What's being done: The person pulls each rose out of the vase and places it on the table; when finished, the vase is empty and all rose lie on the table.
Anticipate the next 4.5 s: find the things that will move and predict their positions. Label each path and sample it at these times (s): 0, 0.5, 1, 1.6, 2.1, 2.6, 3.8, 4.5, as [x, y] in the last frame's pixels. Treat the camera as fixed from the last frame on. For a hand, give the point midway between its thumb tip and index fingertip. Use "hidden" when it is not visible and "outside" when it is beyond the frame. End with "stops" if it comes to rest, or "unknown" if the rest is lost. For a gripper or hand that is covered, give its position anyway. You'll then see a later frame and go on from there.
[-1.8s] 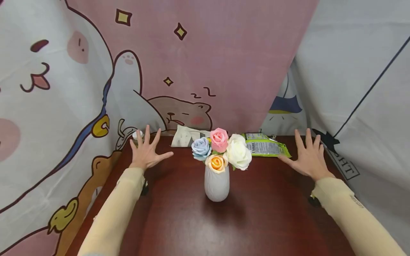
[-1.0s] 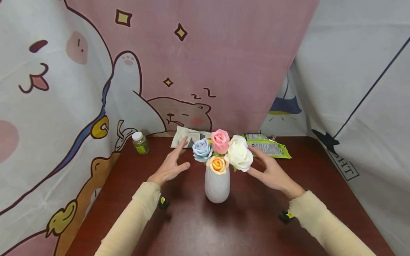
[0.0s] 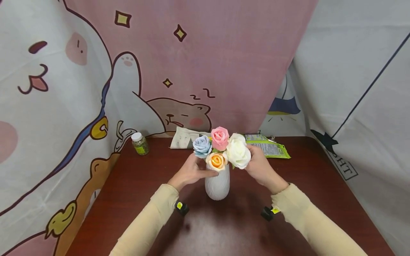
white rose: [238, 151] [236, 144] [236, 146] [233, 150] [235, 148] [241, 140] [257, 123] [260, 115]
right hand: [237, 154] [232, 145] [231, 146] [233, 150] [230, 151] [234, 144] [242, 132] [246, 127]

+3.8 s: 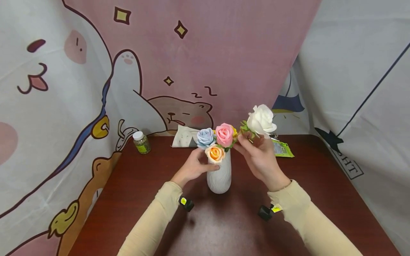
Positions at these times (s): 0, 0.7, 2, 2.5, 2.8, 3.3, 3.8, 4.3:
white rose: [261, 122] [264, 114] [294, 95] [301, 93] [305, 87] [306, 81] [333, 71] [341, 80]
right hand: [245, 132] [249, 127] [275, 107] [282, 105] [282, 102] [285, 99] [308, 91] [321, 100]

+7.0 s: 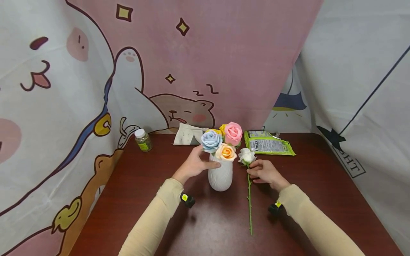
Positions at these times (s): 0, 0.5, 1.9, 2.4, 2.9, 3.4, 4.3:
white rose: [247, 156] [255, 160] hidden hidden hidden hidden [262, 162]
pink rose: [233, 134] [233, 134] [232, 135] [239, 129] [242, 125] [241, 122] [264, 103]
right hand: [253, 169] [259, 158] [232, 149] [234, 142] [235, 139] [235, 137] [251, 118]

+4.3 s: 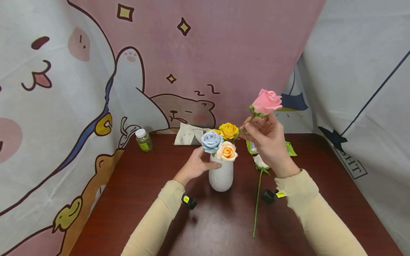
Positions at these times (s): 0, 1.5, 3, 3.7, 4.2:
pink rose: [266, 103] [333, 67] [298, 122] [282, 155] [267, 159]
right hand: [252, 118] [307, 86] [297, 137] [286, 169] [272, 174]

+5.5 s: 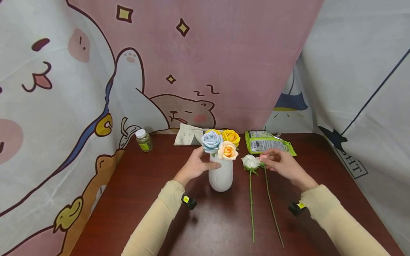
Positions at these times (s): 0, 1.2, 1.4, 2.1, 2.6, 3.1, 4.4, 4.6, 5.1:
yellow rose: [231, 137] [231, 137] [230, 137] [229, 135] [233, 133] [242, 124] [242, 114] [248, 108] [265, 98]
right hand: [266, 157] [232, 145] [233, 144] [230, 141] [234, 139] [238, 130] [238, 125] [243, 119] [256, 112]

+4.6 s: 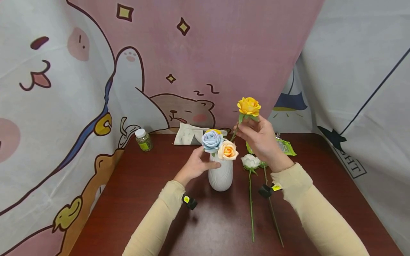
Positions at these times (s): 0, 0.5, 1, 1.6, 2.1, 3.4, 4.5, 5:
yellow rose: [249, 108] [265, 98] [281, 90] [289, 89] [304, 83] [316, 103] [278, 154] [277, 161]
right hand: [244, 119] [257, 111] [270, 102] [276, 101] [290, 96] [312, 117] [285, 165] [284, 171]

